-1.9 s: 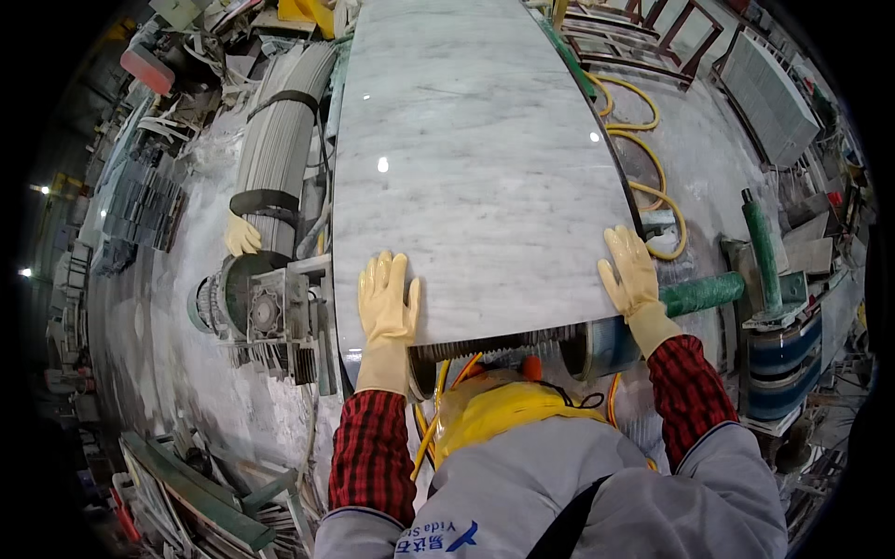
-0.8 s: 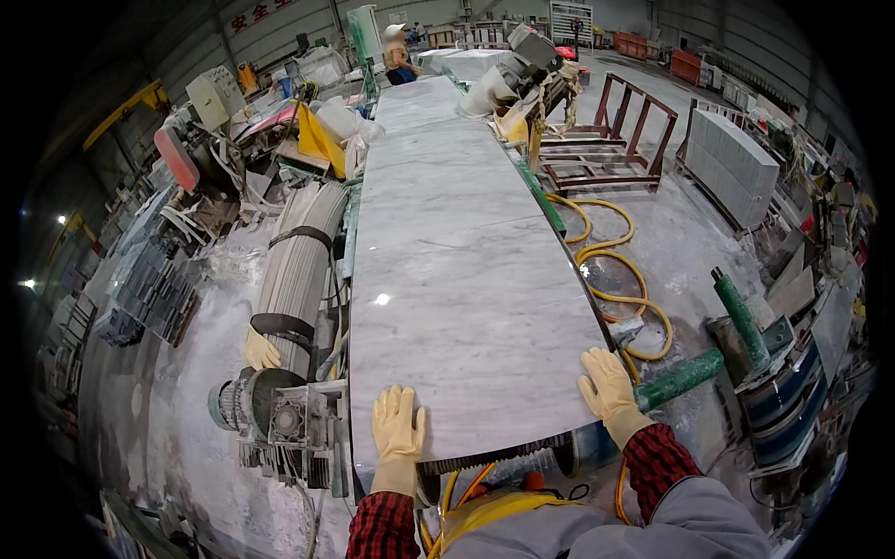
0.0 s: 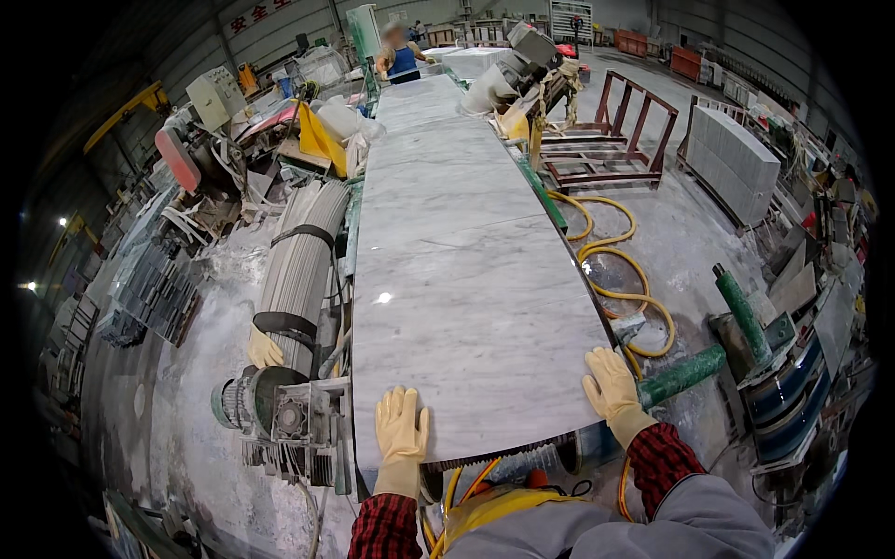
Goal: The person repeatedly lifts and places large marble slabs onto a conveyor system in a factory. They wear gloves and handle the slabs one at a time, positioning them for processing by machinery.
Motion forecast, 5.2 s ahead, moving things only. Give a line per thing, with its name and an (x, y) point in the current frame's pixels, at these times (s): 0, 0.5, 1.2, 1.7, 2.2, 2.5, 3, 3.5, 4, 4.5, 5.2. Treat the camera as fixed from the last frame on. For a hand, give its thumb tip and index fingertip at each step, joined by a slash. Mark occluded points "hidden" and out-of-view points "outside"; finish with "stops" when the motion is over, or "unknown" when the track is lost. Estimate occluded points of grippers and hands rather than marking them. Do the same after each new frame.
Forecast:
white marble slab: (478, 380) (478, 383) (478, 386) (479, 389) (479, 391) (479, 394) (480, 396) (481, 399) (494, 401) (491, 396) (526, 429)
left hand: (425, 413)/(413, 392) (425, 414)/(412, 394) (425, 417)/(412, 396) (426, 420)/(414, 400) (426, 423)/(413, 401) (426, 425)/(413, 403) (427, 427)/(415, 406) (427, 430)/(414, 410) (423, 436)/(411, 414) (450, 392)/(447, 359) (448, 410)/(426, 398)
right hand: (588, 380)/(591, 356) (588, 382)/(591, 358) (589, 385)/(592, 361) (590, 388)/(593, 364) (591, 390)/(594, 366) (591, 391)/(594, 368) (593, 394)/(595, 370) (593, 397)/(597, 374) (581, 467)/(576, 448) (518, 455)/(511, 450) (514, 508)/(499, 495)

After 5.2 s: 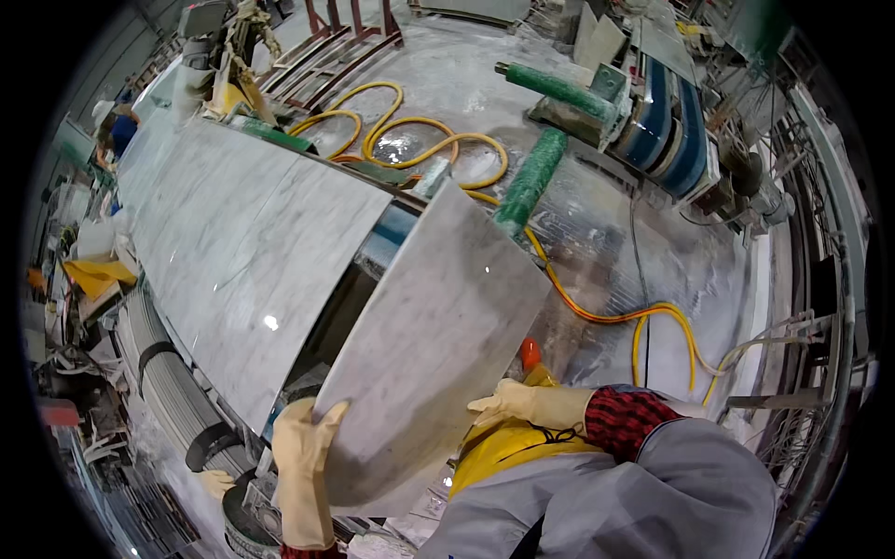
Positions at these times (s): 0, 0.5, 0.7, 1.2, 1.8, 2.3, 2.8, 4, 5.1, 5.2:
white marble slab: (427, 349) (555, 131) (611, 109) (664, 165) (670, 121) (681, 94) (677, 98) (677, 84) (668, 72) (668, 72)
left hand: (341, 406)/(320, 411) (395, 218)/(379, 241) (514, 141)/(504, 165) (604, 157)/(598, 175) (620, 124)/(608, 140) (627, 138)/(619, 150) (616, 153)/(620, 172) (629, 133)/(633, 150) (579, 359)/(581, 354) (570, 368)/(568, 361)
right hand: (492, 411)/(469, 412) (579, 224)/(566, 227) (653, 158)/(640, 158) (688, 177)/(680, 183) (692, 176)/(693, 162) (687, 187)/(681, 197) (679, 196)/(662, 204) (687, 171)/(673, 177) (572, 246)/(571, 268) (556, 260)/(555, 279)

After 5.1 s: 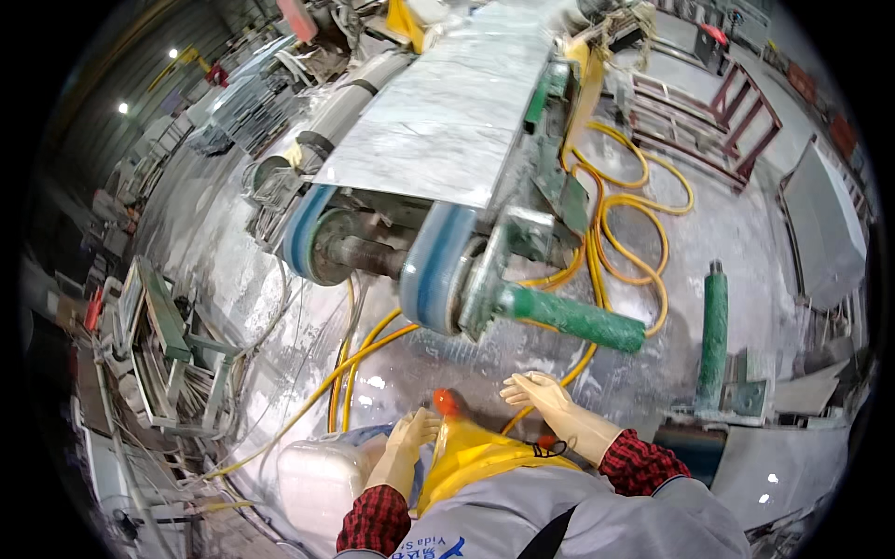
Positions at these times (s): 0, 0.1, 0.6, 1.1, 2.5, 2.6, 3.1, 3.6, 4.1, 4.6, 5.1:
left hand: (423, 407)/(433, 415) (414, 398)/(426, 402) (340, 346)/(352, 351) (309, 288)/(316, 295) (345, 196)/(344, 182) (345, 198)/(344, 183) (344, 198)/(344, 184) (343, 201)/(343, 185) stops
right hand: (524, 374)/(505, 381) (503, 356)/(489, 364) (443, 264)/(447, 256) (470, 220)/(482, 199) (476, 214)/(482, 202) (475, 212)/(480, 197) (476, 215)/(482, 200) (473, 214)/(478, 200) stops

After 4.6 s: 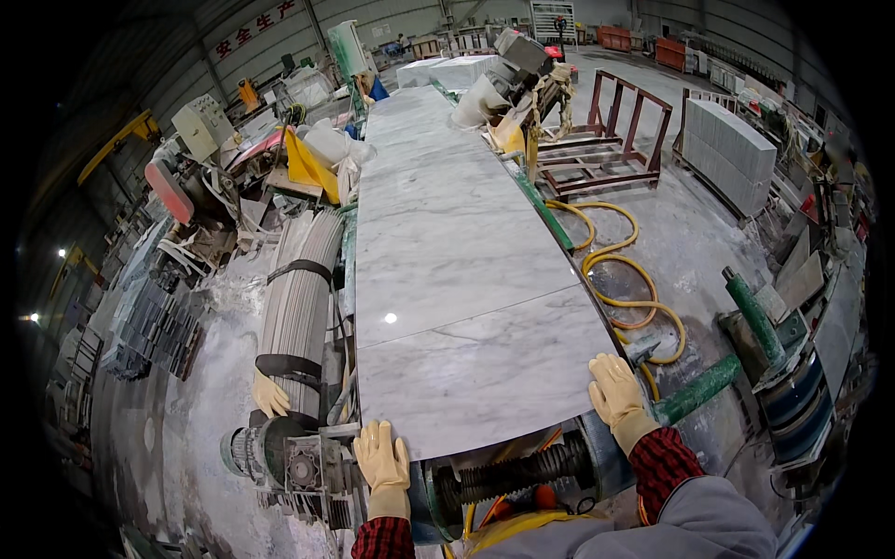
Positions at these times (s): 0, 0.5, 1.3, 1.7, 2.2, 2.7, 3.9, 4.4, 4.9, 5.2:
white marble slab: (480, 373) (480, 375) (480, 382) (483, 386) (484, 389) (485, 391) (484, 400) stops
left hand: (399, 442)/(385, 424) (399, 444)/(386, 427) (400, 447)/(386, 429) (402, 449)/(387, 431) (401, 451)/(387, 432) (401, 454)/(388, 436) (399, 460)/(385, 441) (391, 464)/(384, 446) stops
right hand: (597, 384)/(596, 365) (598, 386)/(597, 368) (598, 390)/(597, 371) (601, 391)/(601, 371) (600, 393)/(600, 372) (603, 396)/(602, 374) (605, 401)/(604, 381) (604, 404)/(604, 384) stops

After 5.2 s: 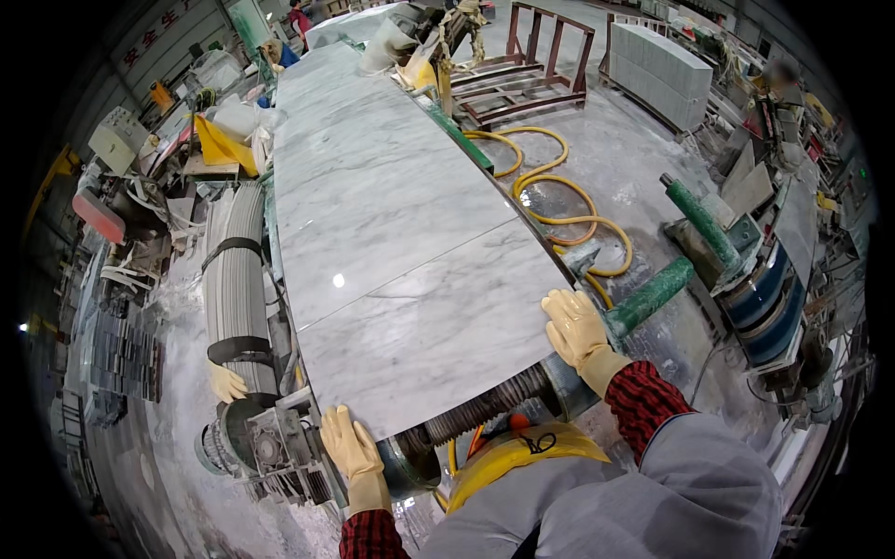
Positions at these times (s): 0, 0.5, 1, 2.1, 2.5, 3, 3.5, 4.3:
white marble slab: (428, 337) (429, 340) (431, 343) (432, 343) (433, 346) (434, 349) (434, 353) (443, 357)
left hand: (355, 424)/(342, 407) (355, 428)/(342, 411) (358, 430)/(344, 415) (364, 432)/(350, 418) (365, 435)/(351, 422) (368, 439)/(353, 426) (371, 443)/(356, 429) (370, 447)/(352, 428)
right hand: (552, 325)/(547, 303) (554, 328)/(549, 307) (555, 329)/(551, 310) (560, 331)/(556, 318) (561, 335)/(557, 319) (564, 337)/(560, 323) (566, 340)/(561, 324) (560, 343)/(555, 314)

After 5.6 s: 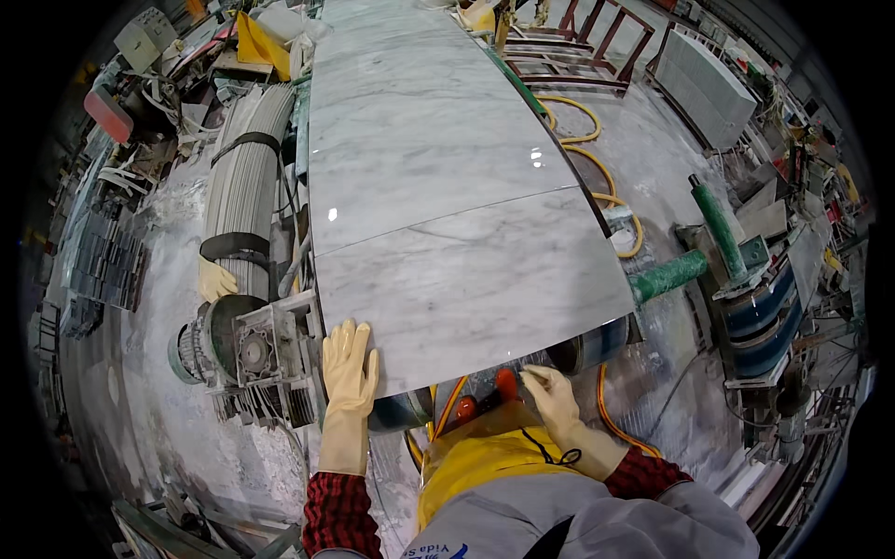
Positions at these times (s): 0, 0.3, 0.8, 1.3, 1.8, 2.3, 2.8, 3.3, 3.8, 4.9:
white marble slab: (468, 286) (467, 287) (489, 350) (508, 348) (609, 304) (737, 314) (735, 344) (751, 324) (763, 311) (762, 310)
left hand: (373, 354)/(363, 327) (372, 350)/(364, 323) (383, 387)/(373, 350) (445, 310)/(418, 296) (506, 264)/(478, 269) (696, 281)/(668, 287) (728, 306)/(710, 310) (738, 294)/(730, 289) (741, 296)/(727, 308) (727, 306)/(720, 318)
right hand: (524, 377)/(528, 363) (512, 329)/(505, 340) (514, 425)/(511, 429) (503, 413)/(495, 414) (601, 381)/(584, 383) (757, 346)/(747, 344) (748, 371)/(738, 380) (754, 373)/(748, 373) (742, 373)/(734, 377) (734, 369)/(719, 368)

